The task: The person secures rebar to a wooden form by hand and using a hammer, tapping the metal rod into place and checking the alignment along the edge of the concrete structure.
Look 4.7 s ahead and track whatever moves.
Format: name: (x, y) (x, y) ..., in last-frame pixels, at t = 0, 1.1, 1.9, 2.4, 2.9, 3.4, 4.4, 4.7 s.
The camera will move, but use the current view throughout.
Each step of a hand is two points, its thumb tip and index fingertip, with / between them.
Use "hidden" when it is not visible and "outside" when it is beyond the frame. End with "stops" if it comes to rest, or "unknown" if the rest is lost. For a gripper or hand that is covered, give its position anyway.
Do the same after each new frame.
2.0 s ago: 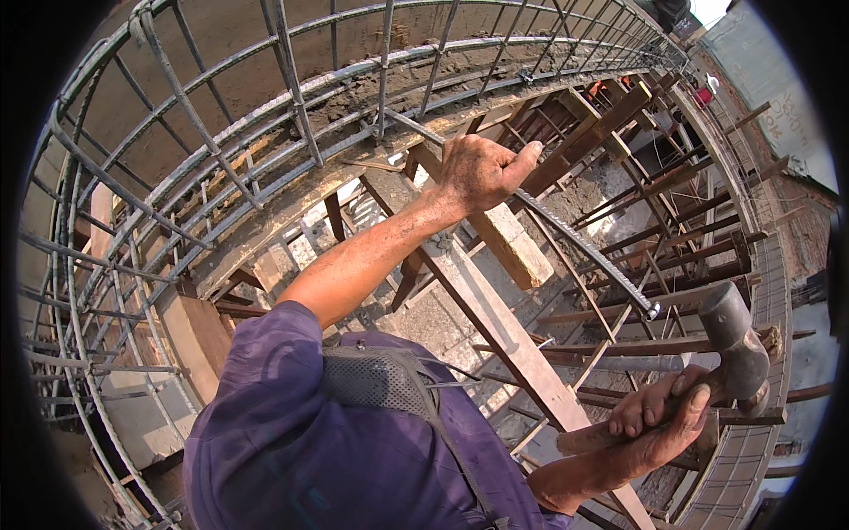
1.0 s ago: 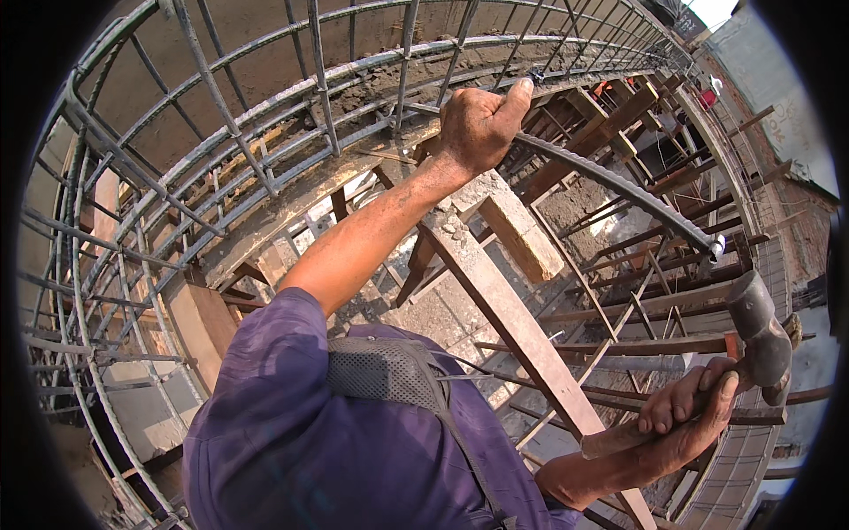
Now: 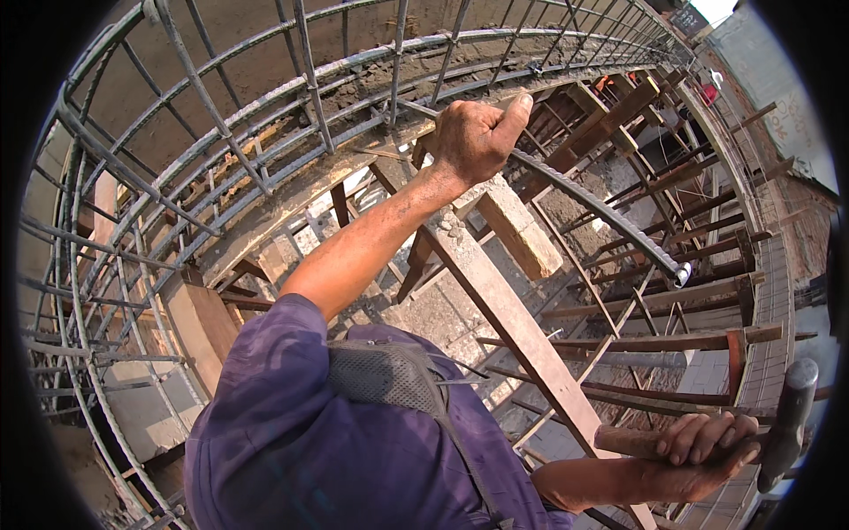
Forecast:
ribbed steel chisel rod: (531, 162) (548, 170) (557, 115) (571, 186) (524, 201) (521, 207) (523, 194) (514, 188)
ball-peen hammer with wooden handle: (723, 448) (710, 445) (668, 379) (647, 382) (623, 415) (608, 407) (648, 411) (596, 351)
left hand: (530, 103)/(500, 150) (589, 173)/(548, 189) (665, 139)/(617, 162) (705, 315)/(638, 302) (619, 273)/(573, 272) (602, 269)/(566, 268) (601, 242)/(568, 246) (594, 232)/(562, 236)
right hand: (752, 449)/(724, 439) (716, 402)/(697, 410) (680, 358)/(654, 388) (655, 365)/(636, 384) (631, 398)/(613, 411) (616, 397)/(602, 402) (665, 394)/(656, 394) (609, 340)/(602, 349)

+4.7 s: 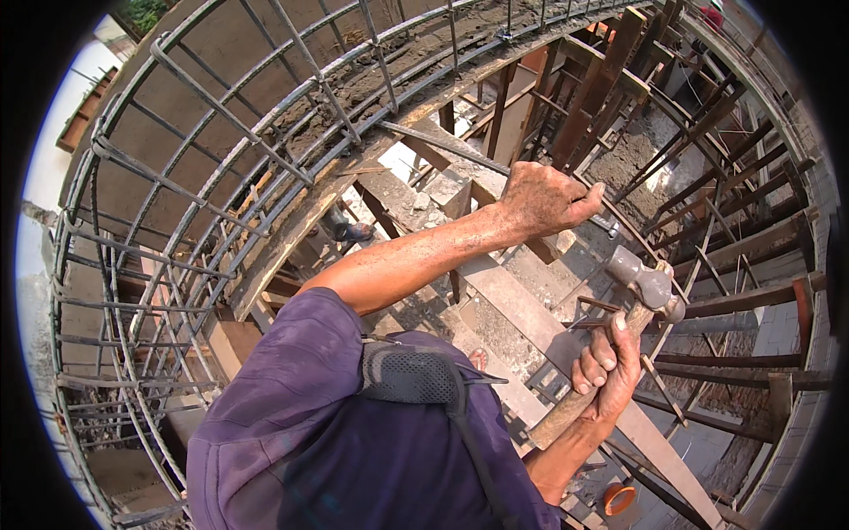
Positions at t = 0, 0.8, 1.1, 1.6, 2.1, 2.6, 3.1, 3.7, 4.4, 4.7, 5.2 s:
ribbed steel chisel rod: (499, 168) (501, 164) (495, 162) (456, 186) (482, 199) (502, 217) (523, 187) (508, 195) (475, 216) (477, 225) (541, 207)
ball-peen hammer with wooden handle: (621, 337) (655, 347) (680, 376) (631, 350) (659, 355) (656, 371) (642, 393) (650, 398) (681, 416) (655, 385) (667, 395)
left hand: (600, 194)/(568, 207) (596, 191)/(567, 203) (585, 186)/(555, 197) (551, 228)/(517, 237) (564, 244)/(524, 249) (614, 288)/(569, 286) (634, 245)/(586, 251) (608, 236)/(571, 250) (555, 330)/(513, 289) (536, 356)/(510, 300) (608, 364)/(590, 294)
right hand: (636, 322)/(629, 333) (671, 316)/(656, 336) (698, 336)/(685, 345) (636, 330)/(626, 341) (674, 332)/(663, 340) (669, 347)/(657, 353) (651, 375)/(634, 377) (660, 382)/(650, 380) (694, 395)/(683, 400) (669, 365)/(658, 364) (683, 374)/(672, 376)

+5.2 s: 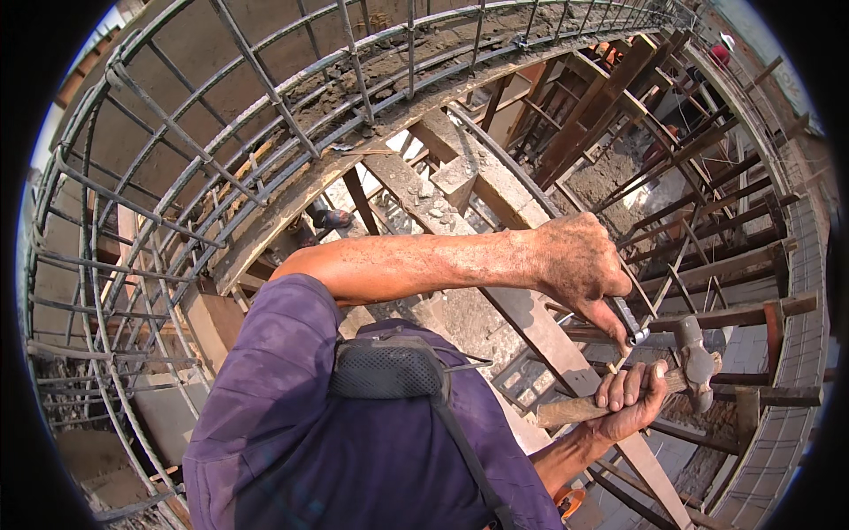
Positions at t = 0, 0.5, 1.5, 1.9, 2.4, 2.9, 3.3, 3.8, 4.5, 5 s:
ribbed steel chisel rod: (547, 205) (513, 192) (542, 168) (533, 173) (533, 172) (505, 169) (551, 130) (596, 181) (484, 77) (438, 53)
ball-peen hammer with wooden handle: (650, 388) (638, 387) (675, 394) (652, 381) (615, 340) (586, 341) (631, 378) (632, 388) (629, 359) (733, 382)
left hand: (599, 355)/(586, 289) (562, 325)/(545, 265) (621, 235)/(612, 226) (606, 236)/(592, 230) (602, 230)/(593, 224) (562, 227)/(563, 222) (616, 168)/(611, 169) (717, 290)/(680, 268) (668, 117)/(600, 123) (620, 53)/(561, 69)
right hand: (664, 369)/(654, 370) (647, 371)/(640, 370) (684, 369)/(665, 380) (665, 359)/(650, 374) (613, 322)/(606, 329) (576, 327)/(573, 331) (631, 359)/(623, 358) (633, 373)/(626, 370) (627, 344)/(620, 343) (770, 374)/(736, 382)

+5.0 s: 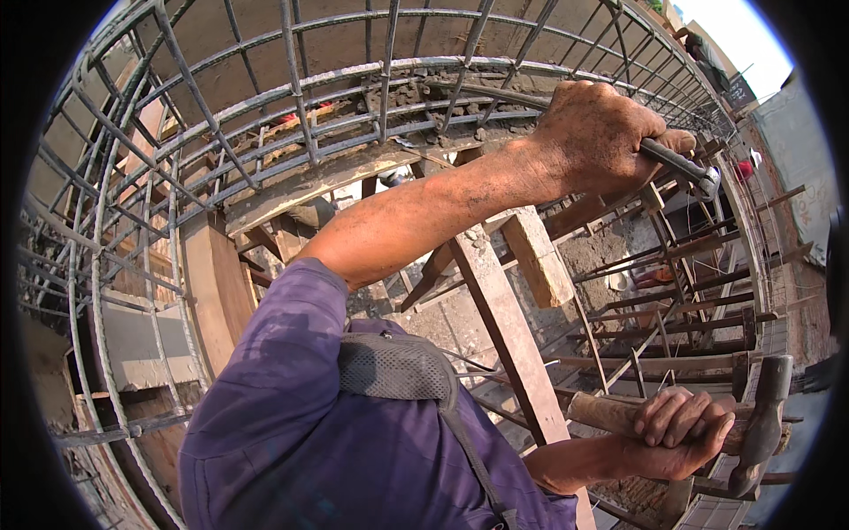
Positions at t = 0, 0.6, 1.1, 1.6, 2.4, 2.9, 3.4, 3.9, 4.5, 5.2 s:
ribbed steel chisel rod: (541, 103) (524, 109) (548, 130) (574, 135) (554, 239) (511, 308) (467, 227) (480, 219) (471, 215) (461, 218)
ball-peen hammer with wooden handle: (696, 427) (650, 300) (656, 370) (634, 371) (653, 409) (628, 416) (583, 440) (558, 422) (579, 404) (516, 372)
left hand: (678, 163)/(627, 156) (652, 168)/(611, 161) (667, 239)/(610, 219) (712, 217)/(651, 201) (631, 363)/(639, 352) (571, 432)/(548, 401) (534, 305)/(503, 289) (546, 282)/(520, 278) (521, 270)/(523, 275) (517, 271)/(499, 273)
right hand: (728, 423)/(699, 427) (654, 262)/(638, 303) (669, 347)/(646, 367) (645, 351)/(625, 370) (673, 400)/(638, 399) (640, 408)/(616, 424) (587, 429)/(565, 435) (547, 400)/(536, 412) (578, 397)/(564, 408) (507, 357)/(506, 361)

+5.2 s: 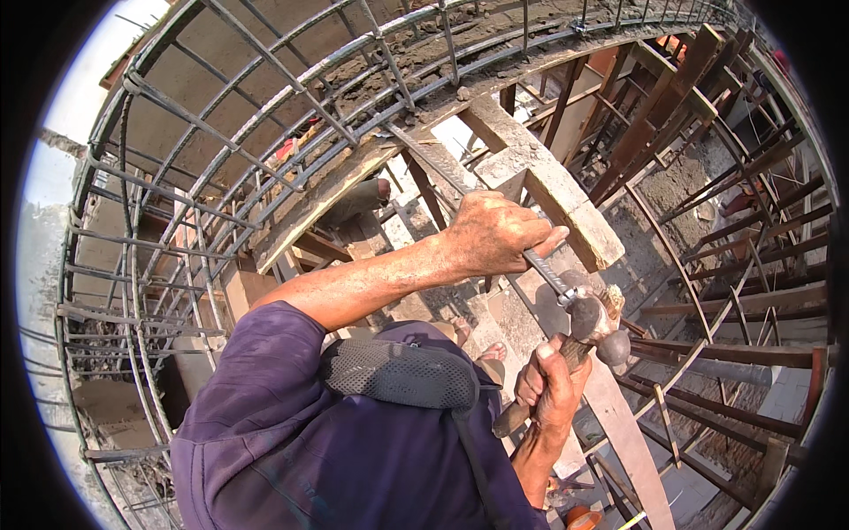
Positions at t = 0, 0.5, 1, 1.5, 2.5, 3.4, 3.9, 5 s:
ribbed steel chisel rod: (464, 192) (420, 244) (462, 207) (470, 197) (478, 182) (466, 180) (446, 205) (457, 182)
ball-peen hammer with wooden handle: (562, 360) (637, 385) (648, 416) (615, 422) (565, 376) (578, 375) (550, 366) (609, 445)
left hand: (547, 237)/(526, 244) (463, 315)/(449, 310) (532, 278)/(504, 268) (527, 272)/(527, 260) (539, 241)/(546, 240) (527, 230)/(534, 233) (500, 266)/(493, 267) (507, 247)/(521, 246)
right hand: (549, 344)/(551, 347) (634, 368)/(625, 381) (647, 403)/(629, 412) (624, 399)/(594, 413) (552, 357)/(550, 381) (570, 353)/(567, 369) (537, 344)/(541, 357) (610, 427)/(591, 440)

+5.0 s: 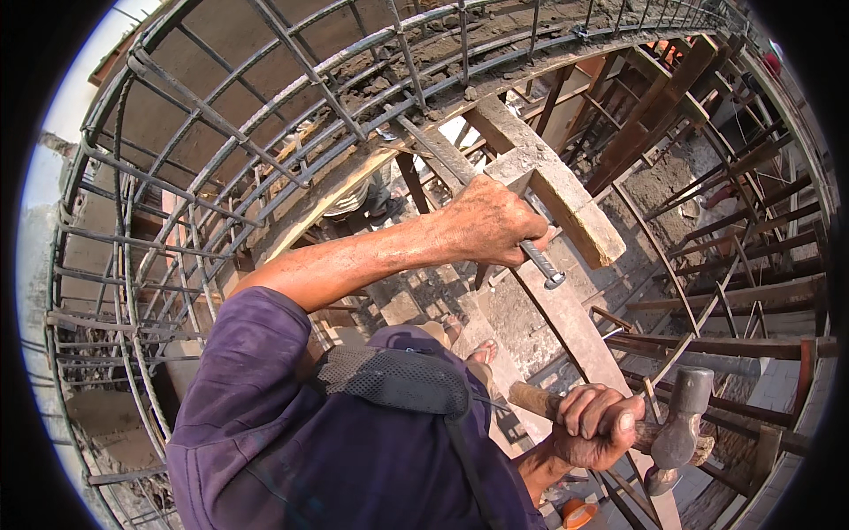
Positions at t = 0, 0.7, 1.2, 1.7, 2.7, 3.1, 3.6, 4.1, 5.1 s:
ribbed steel chisel rod: (466, 182) (447, 199) (457, 220) (483, 200) (457, 239) (488, 196) (513, 174) (522, 176) (497, 221)
ball-peen hammer with wooden handle: (624, 431) (548, 374) (589, 416) (615, 433) (609, 403) (606, 417) (613, 428) (655, 423) (653, 411)
left hand: (515, 246)/(528, 245) (491, 261)/(493, 258) (494, 306)/(511, 298) (540, 272)/(549, 266) (504, 319)/(502, 314) (544, 266)/(537, 256) (589, 236)/(593, 224) (600, 235)/(605, 224) (574, 308)/(591, 288)
right hand: (625, 413)/(605, 427) (527, 365)/(531, 355) (579, 397)/(572, 414) (609, 412)/(591, 423) (610, 381)/(602, 396) (606, 398)/(599, 412) (614, 412)/(605, 427) (678, 406)/(651, 422) (667, 397)/(643, 415)

